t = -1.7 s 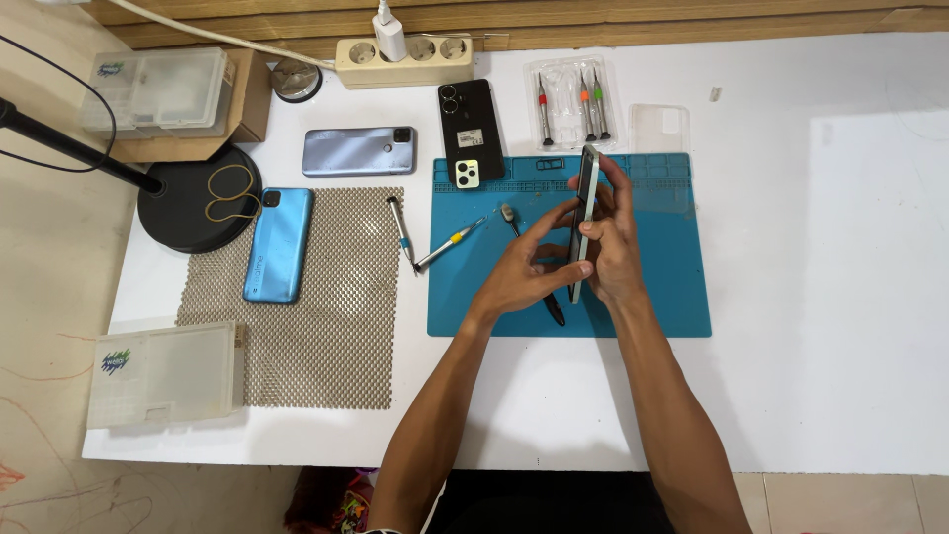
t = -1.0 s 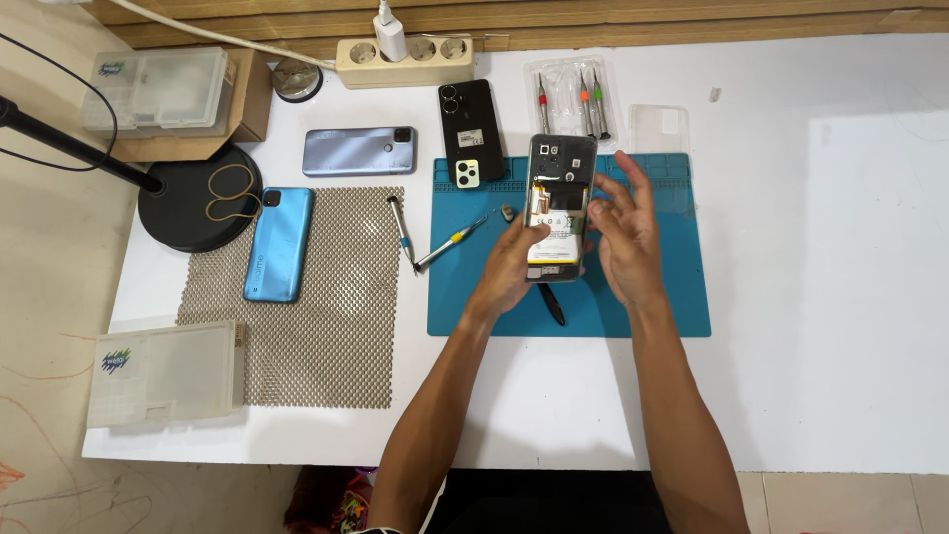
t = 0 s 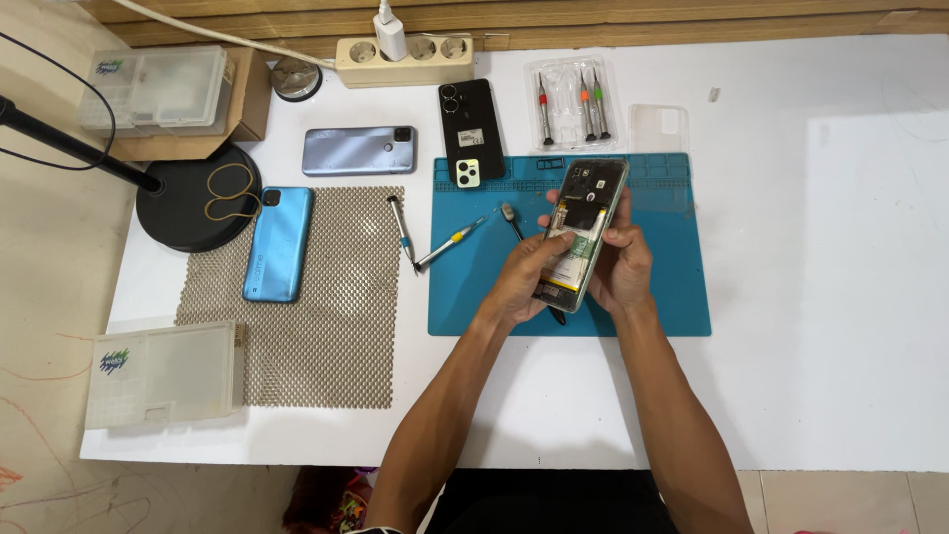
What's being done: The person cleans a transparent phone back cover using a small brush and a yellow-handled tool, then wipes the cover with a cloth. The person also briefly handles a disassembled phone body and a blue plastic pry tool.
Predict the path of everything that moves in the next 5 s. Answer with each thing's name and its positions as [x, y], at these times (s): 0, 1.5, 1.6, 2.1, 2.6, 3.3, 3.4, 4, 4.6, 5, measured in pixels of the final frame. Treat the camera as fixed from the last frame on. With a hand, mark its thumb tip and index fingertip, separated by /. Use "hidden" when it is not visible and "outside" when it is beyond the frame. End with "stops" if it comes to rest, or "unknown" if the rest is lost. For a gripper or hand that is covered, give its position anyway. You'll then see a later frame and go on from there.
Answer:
disassembled phone body: [581, 234] [595, 229] [598, 228] stops
yellow-handled screwdriver: [452, 240] [452, 240] [452, 240] [480, 220] hidden hidden hidden hidden [530, 252] [539, 253]
left hand: [565, 236]/[581, 244] [578, 243]/[575, 242] [556, 243]/[551, 241] [491, 215]/[493, 204] [571, 243]/[573, 224] [562, 245]/[565, 225] [565, 246]/[569, 225] [562, 244]/[564, 234] [551, 251]/[553, 242] [563, 248]/[565, 227]
right hand: [604, 232]/[602, 168] [601, 231]/[620, 168] [603, 231]/[620, 171] [614, 231]/[629, 160] [593, 233]/[629, 162] [575, 231]/[635, 169] [577, 231]/[636, 170] [576, 231]/[633, 174] [574, 240]/[615, 176] [576, 231]/[621, 173]

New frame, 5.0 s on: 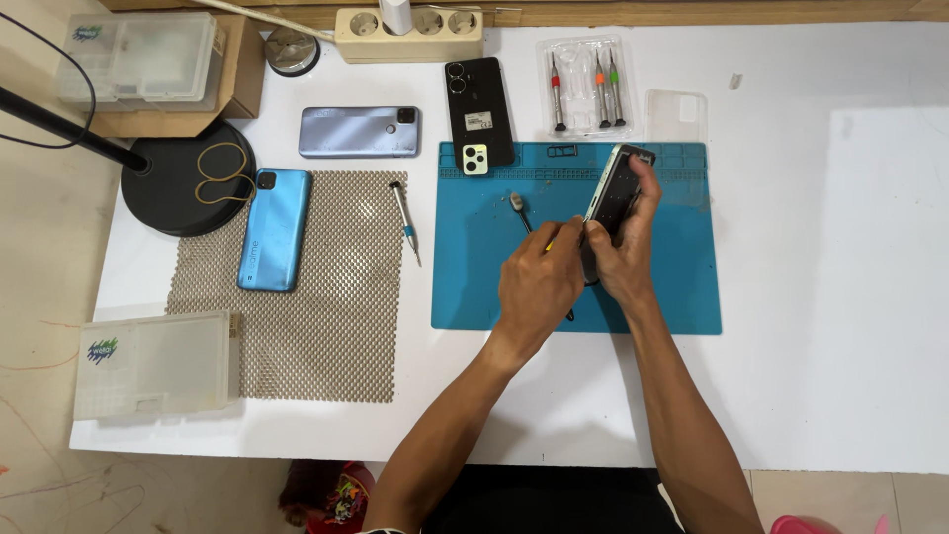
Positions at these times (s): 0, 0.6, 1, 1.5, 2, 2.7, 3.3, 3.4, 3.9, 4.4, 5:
disassembled phone body: [612, 211] [597, 211] [609, 219] [619, 225] [625, 211] [628, 209] [626, 209] [627, 208] [624, 213] [618, 216] [591, 214]
yellow-handled screwdriver: [550, 246] [548, 242] [547, 239] [563, 251] hidden hidden hidden hidden [566, 271] [522, 243] [486, 220]
left hand: [573, 239]/[576, 217] [566, 221]/[568, 207] [568, 224]/[574, 211] [598, 236]/[605, 221] [595, 248]/[606, 220] [589, 245]/[602, 220] [587, 244]/[597, 219] [588, 242]/[598, 215] [586, 244]/[597, 213] [579, 244]/[593, 214] [490, 213]/[484, 198]
right hand: [586, 221]/[635, 160] [570, 228]/[615, 164] [600, 228]/[638, 159] [607, 239]/[646, 156] [600, 233]/[662, 158] [595, 230]/[667, 161] [595, 231]/[660, 164] [597, 229]/[666, 161] [586, 234]/[656, 161] [583, 235]/[646, 160] [599, 201]/[634, 163]

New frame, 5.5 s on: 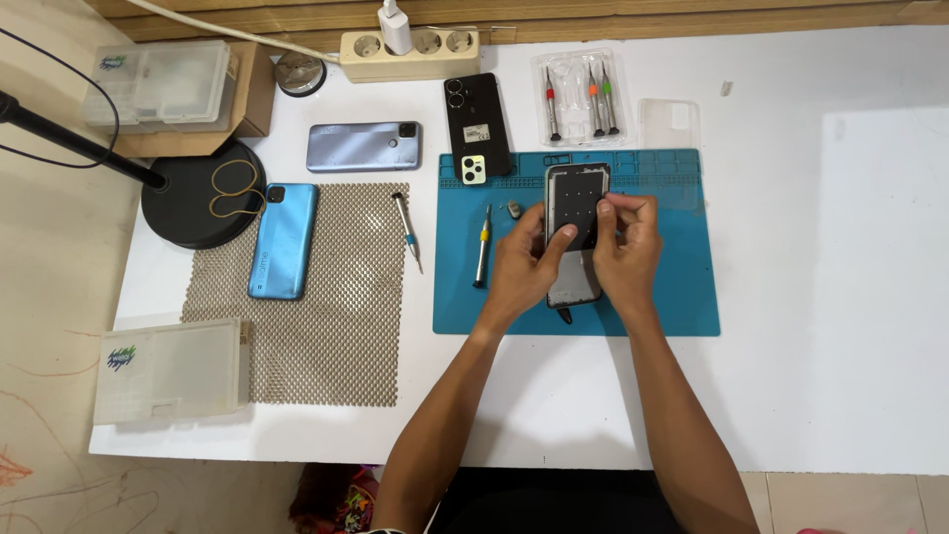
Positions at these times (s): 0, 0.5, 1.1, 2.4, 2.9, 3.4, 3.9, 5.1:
disassembled phone body: [575, 234] [544, 219] [529, 211] [499, 201] [463, 195] [458, 195] [454, 195] [448, 238]
small black brush: [564, 313] [564, 313] [564, 313] [564, 313] [564, 313] [564, 313] [564, 313] [460, 300]
blue plastic pry pick: [603, 199] [603, 199] [603, 199] [605, 203] [601, 202] [531, 197] [557, 187] [533, 171]
left hand: [572, 228]/[566, 200] [534, 209]/[535, 197] [515, 201]/[518, 193] [482, 192]/[488, 186] [444, 186]/[451, 177] [440, 186]/[446, 177] [436, 186]/[443, 178] [436, 197]/[468, 236]
right hand: [603, 205]/[607, 202] [658, 193]/[659, 190] [641, 183]/[649, 177] [590, 214]/[608, 203] [591, 203]/[596, 196] [536, 191]/[536, 185] [564, 184]/[566, 173] [506, 270]/[505, 262]

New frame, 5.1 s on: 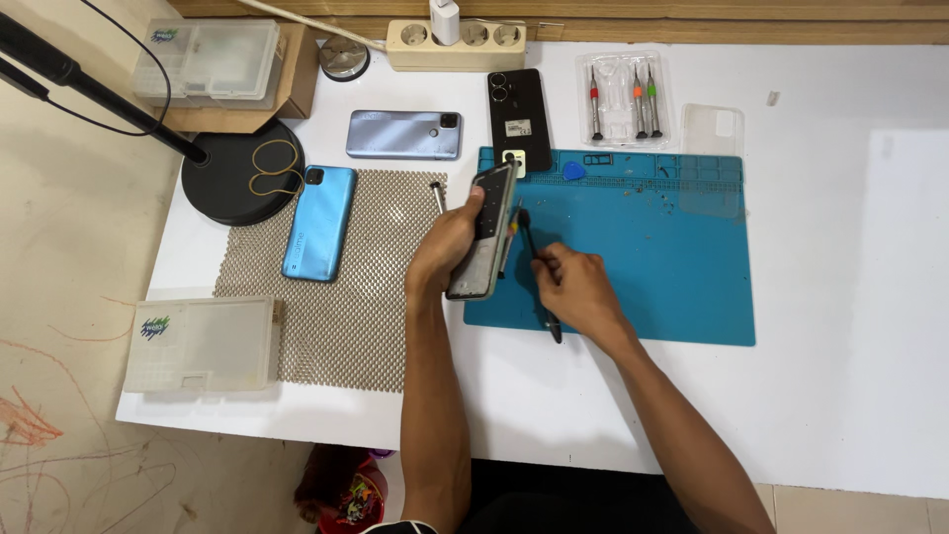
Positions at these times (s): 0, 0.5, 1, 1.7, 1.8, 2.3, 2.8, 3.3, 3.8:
small black brush: [537, 264] [563, 253] [557, 249] [624, 246] [598, 254] [642, 249] [666, 244] [645, 247] [623, 256]
left hand: [476, 190]/[502, 231] [466, 194]/[474, 221] [463, 193]/[472, 219] [464, 189]/[473, 213] [466, 190]/[474, 213] [466, 188]/[476, 212] [466, 189]/[478, 214] stops
right hand: [539, 267]/[537, 260] [568, 254]/[569, 253] [563, 243]/[565, 248] [624, 238]/[625, 246] [593, 242]/[594, 246] [632, 238]/[635, 243] [651, 238]/[652, 245] [626, 249]/[629, 254] [609, 262]/[612, 264]

